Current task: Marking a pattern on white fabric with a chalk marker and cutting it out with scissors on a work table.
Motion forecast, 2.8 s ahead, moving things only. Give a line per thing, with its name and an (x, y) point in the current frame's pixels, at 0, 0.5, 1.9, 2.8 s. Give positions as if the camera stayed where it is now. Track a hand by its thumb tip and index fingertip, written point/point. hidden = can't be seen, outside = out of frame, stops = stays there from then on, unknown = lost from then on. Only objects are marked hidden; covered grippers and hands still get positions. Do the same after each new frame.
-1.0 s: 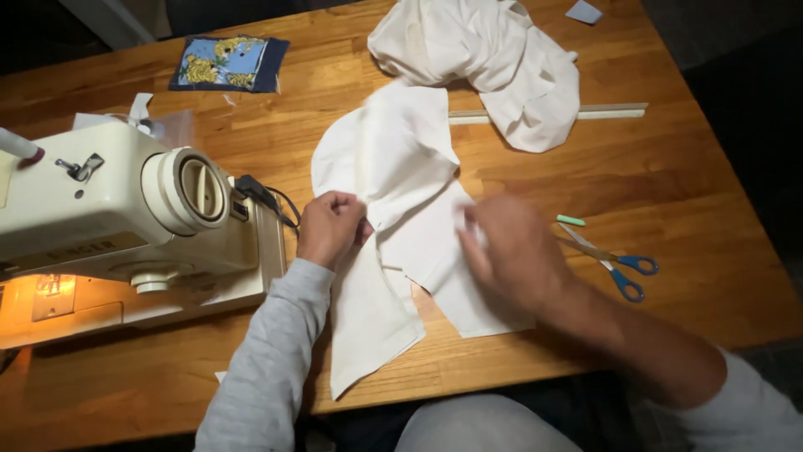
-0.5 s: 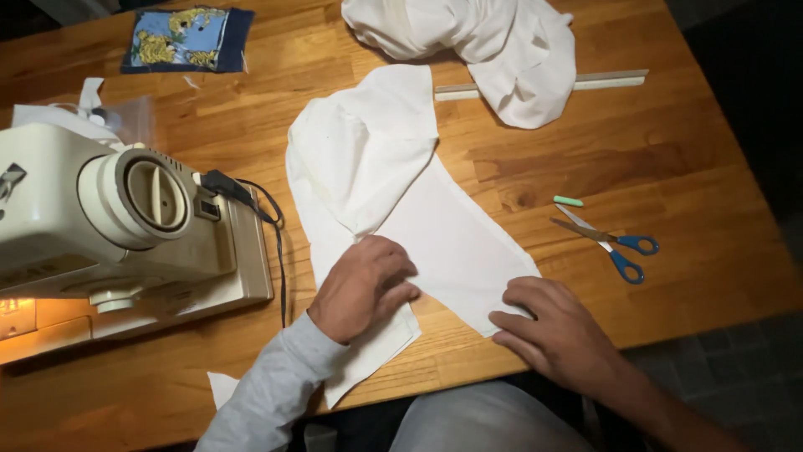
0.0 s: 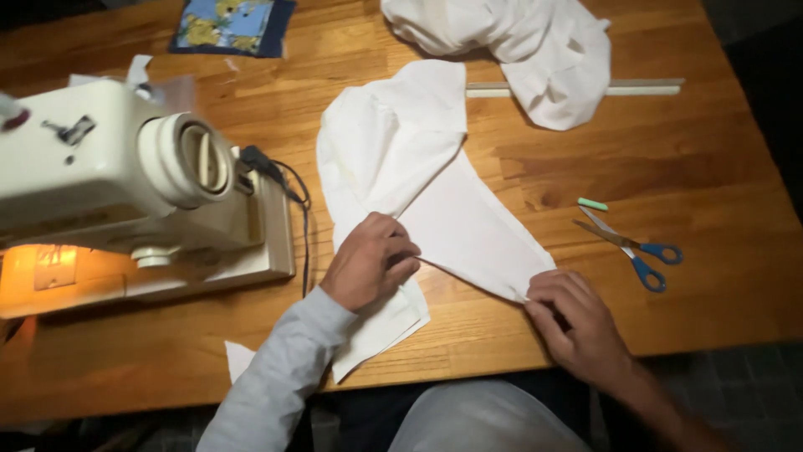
left hand: (421, 262)/(420, 255) (419, 248)/(417, 252) (417, 256)/(416, 253) (423, 246)/(422, 250)
right hand: (528, 305)/(530, 301) (497, 324)/(511, 292) (508, 333)/(514, 326) (499, 321)/(510, 321)

